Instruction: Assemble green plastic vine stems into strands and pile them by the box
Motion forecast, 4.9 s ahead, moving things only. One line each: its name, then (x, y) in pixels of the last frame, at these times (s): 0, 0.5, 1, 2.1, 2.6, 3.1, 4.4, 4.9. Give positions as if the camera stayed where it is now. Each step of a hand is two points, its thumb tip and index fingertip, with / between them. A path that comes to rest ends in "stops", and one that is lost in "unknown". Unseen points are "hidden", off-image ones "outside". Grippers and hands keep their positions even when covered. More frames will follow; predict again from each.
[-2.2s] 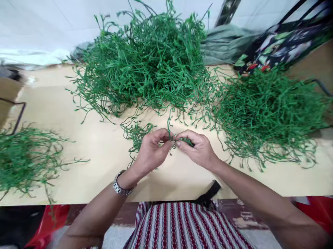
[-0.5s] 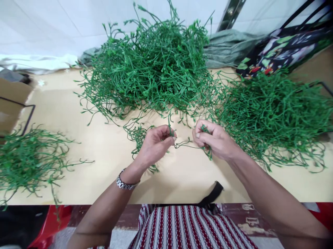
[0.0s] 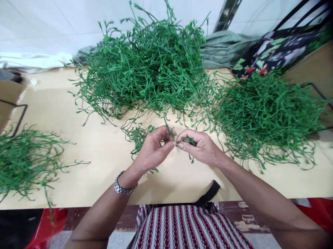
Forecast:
green plastic vine sprig: (178, 142) (181, 149) (185, 149) outside hidden hidden hidden hidden
curved green plastic stem: (168, 129) (162, 135) (160, 135) hidden hidden (153, 117) hidden hidden
small bunch of green plastic sprigs: (139, 138) (139, 138) (139, 138) (139, 138) (139, 138) (139, 138) (162, 152) (145, 157)
green plastic vine sprig: hidden hidden hidden hidden hidden hidden (114, 116) (124, 136)
left hand: (177, 142)/(175, 143) (181, 153)/(176, 157) (181, 146)/(181, 148) unknown
right hand: (178, 144)/(178, 144) (176, 150)/(180, 152) (180, 138)/(181, 143) outside/(314, 91) (303, 98)/(297, 90) (197, 133)/(190, 123) (165, 137)/(165, 139) (161, 146)/(156, 147)

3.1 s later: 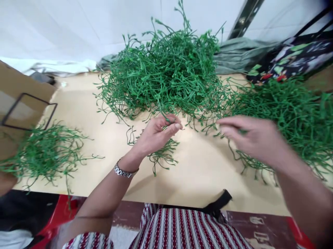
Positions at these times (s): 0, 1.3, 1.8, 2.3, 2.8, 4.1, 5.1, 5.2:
small bunch of green plastic sprigs: (160, 151) (173, 152) (165, 152) (159, 154) (157, 162) (160, 158) (166, 165) (165, 166)
green plastic vine sprig: hidden (133, 116) (139, 134) (143, 151) (138, 154) (145, 154) (149, 151) (149, 151)
left hand: (182, 125)/(180, 134) (127, 118)/(127, 120) (138, 138)/(137, 137) (137, 148)/(141, 145) (129, 154)/(134, 144) (139, 159)/(140, 144) (146, 152)/(148, 150) (146, 152)/(149, 152)
right hand: (208, 137)/(201, 127) (175, 138)/(174, 141) (172, 146)/(167, 147) (159, 155)/(150, 153) (149, 149)/(142, 146) (148, 159)/(150, 160) (155, 150)/(151, 146) (155, 151)/(145, 147)

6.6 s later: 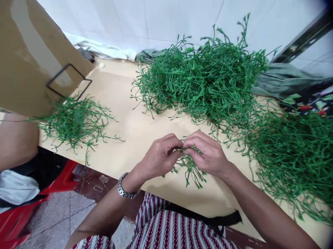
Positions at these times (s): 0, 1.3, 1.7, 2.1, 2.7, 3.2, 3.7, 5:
small bunch of green plastic sprigs: (194, 165) (204, 150) stops
green plastic vine sprig: (182, 150) (178, 151) (179, 151) (179, 151) (181, 152) (177, 155) (179, 155) (169, 156)
left hand: (181, 149)/(188, 152) (175, 149)/(177, 154) (173, 151)/(175, 155) (176, 150)/(178, 155) (175, 150)/(176, 159) (177, 151)/(177, 155) (178, 151)/(181, 155) (164, 155)/(168, 159)
right hand: (186, 149)/(185, 150) (185, 147)/(182, 148) (179, 153)/(179, 152) (182, 150)/(181, 151) (182, 151)/(185, 154) (181, 150)/(181, 152) (182, 148)/(183, 150) (224, 130)/(234, 135)

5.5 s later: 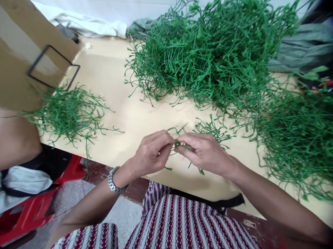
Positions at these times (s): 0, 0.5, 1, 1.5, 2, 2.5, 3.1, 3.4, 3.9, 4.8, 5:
green plastic vine sprig: (176, 143) (174, 143) (170, 141) (170, 142) (173, 140) (173, 139) (180, 142) (181, 142) (183, 144) stops
left hand: (168, 145)/(175, 148) (174, 143)/(173, 145) (170, 135)/(166, 136) (166, 136)/(162, 138) (171, 137)/(167, 138) (175, 134)/(170, 135) (179, 144)/(181, 144) (176, 143)/(182, 145) (177, 146)/(183, 147) (176, 146)/(178, 152) (177, 145)/(178, 153)
right hand: (178, 149)/(177, 146) (185, 149)/(176, 148) (186, 149)/(179, 150) (203, 117)/(195, 117) (184, 139)/(174, 136) (178, 143)/(178, 144) (181, 145)/(184, 147) (180, 146)/(182, 145) (185, 150)/(188, 149) (195, 148)/(191, 151) (197, 150)/(192, 153)

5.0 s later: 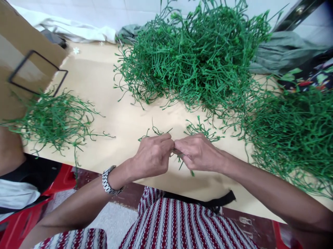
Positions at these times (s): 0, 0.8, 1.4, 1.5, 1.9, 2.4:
green plastic vine sprig: (173, 146) (171, 140) (163, 137) (163, 135) (165, 130) (164, 130)
left hand: (167, 148)/(169, 156) (164, 148)/(168, 155) (159, 134)/(160, 139) (160, 132)/(161, 136) (163, 132)/(165, 133) (161, 130)/(162, 133)
right hand: (187, 152)/(182, 155) (183, 140)/(182, 144) (181, 139)/(179, 130) (172, 145)/(167, 132) (163, 136)/(162, 134) (168, 137)/(167, 138)

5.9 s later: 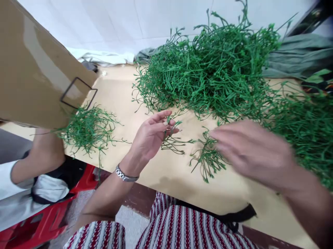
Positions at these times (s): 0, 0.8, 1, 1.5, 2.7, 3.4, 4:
green plastic vine sprig: (171, 133) (178, 141) (177, 142) (178, 141) (175, 148) (175, 143) (174, 146)
left hand: (170, 125)/(172, 112) (174, 144)/(176, 141) (172, 142)/(172, 139) (175, 145)/(177, 148) (175, 150)/(172, 158) (172, 147)/(172, 146) (173, 154)/(172, 149)
right hand: (221, 148)/(212, 140) (186, 145)/(182, 144) (183, 147)/(183, 147) (182, 145)/(180, 146) (175, 152)/(178, 158) (166, 158)/(174, 154) (173, 152)/(177, 155)

